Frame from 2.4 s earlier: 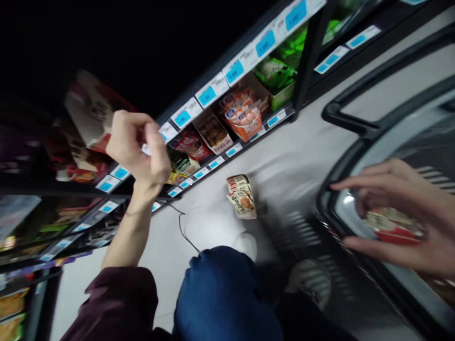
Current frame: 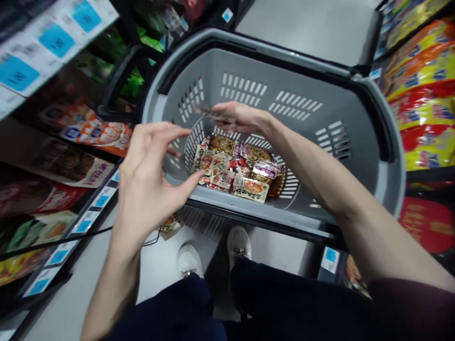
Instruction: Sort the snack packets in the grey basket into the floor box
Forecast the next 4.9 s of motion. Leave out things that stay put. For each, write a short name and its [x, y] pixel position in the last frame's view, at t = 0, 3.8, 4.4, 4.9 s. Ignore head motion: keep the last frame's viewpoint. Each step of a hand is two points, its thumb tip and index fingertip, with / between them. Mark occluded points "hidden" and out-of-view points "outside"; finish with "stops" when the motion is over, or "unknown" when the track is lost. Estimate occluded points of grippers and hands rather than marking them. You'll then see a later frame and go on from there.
red and white snack packet: [213, 114] [172, 133] [161, 131] [149, 110]
left hand: [204, 170]/[193, 135] [134, 134]/[150, 131] [130, 134]/[147, 133] [141, 136]/[136, 137]
right hand: [217, 120]/[211, 118] [174, 193]/[173, 193] [157, 194]/[161, 197] [165, 163]/[167, 150]

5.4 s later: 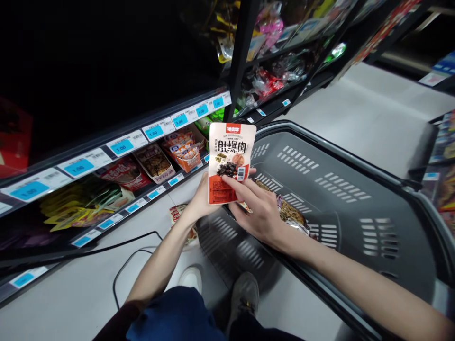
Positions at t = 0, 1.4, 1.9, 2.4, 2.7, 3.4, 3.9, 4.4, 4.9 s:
red and white snack packet: [230, 163] [228, 165] [229, 165] [230, 165] [230, 166] [228, 165] [226, 164] [227, 163] [246, 154]
left hand: [240, 194]/[243, 182] [239, 195]/[235, 175] [240, 196]/[237, 177] unknown
right hand: [236, 196]/[223, 179] [234, 198]/[220, 180] [234, 200]/[222, 183] [234, 202]/[230, 185] [234, 201]/[231, 186] [233, 201]/[230, 186] [230, 199]/[229, 181] [229, 200]/[228, 184] [238, 187]/[230, 199]

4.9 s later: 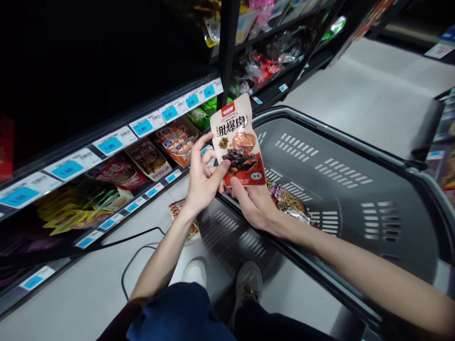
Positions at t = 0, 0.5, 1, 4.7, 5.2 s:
red and white snack packet: [238, 144] [237, 145] [238, 146] outside outside
left hand: [230, 162]/[213, 136] [241, 171]/[216, 137] [246, 176]/[221, 141] outside outside
right hand: [232, 179]/[225, 191] [231, 176]/[234, 196] [228, 182]/[230, 194] unknown

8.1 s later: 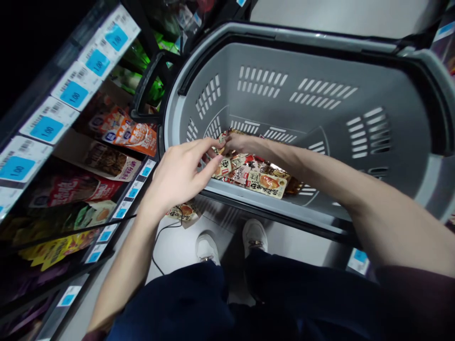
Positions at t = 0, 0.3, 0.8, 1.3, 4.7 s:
cream sesame snack packet: hidden [245, 141] [216, 158] [172, 122] [124, 147]
cream sesame snack packet: hidden [231, 110] [195, 113] [203, 71] hidden
left hand: [219, 158]/[221, 150] [224, 160]/[225, 134] [201, 144]/[197, 143] [167, 122]/[154, 129] [124, 147]/[98, 130]

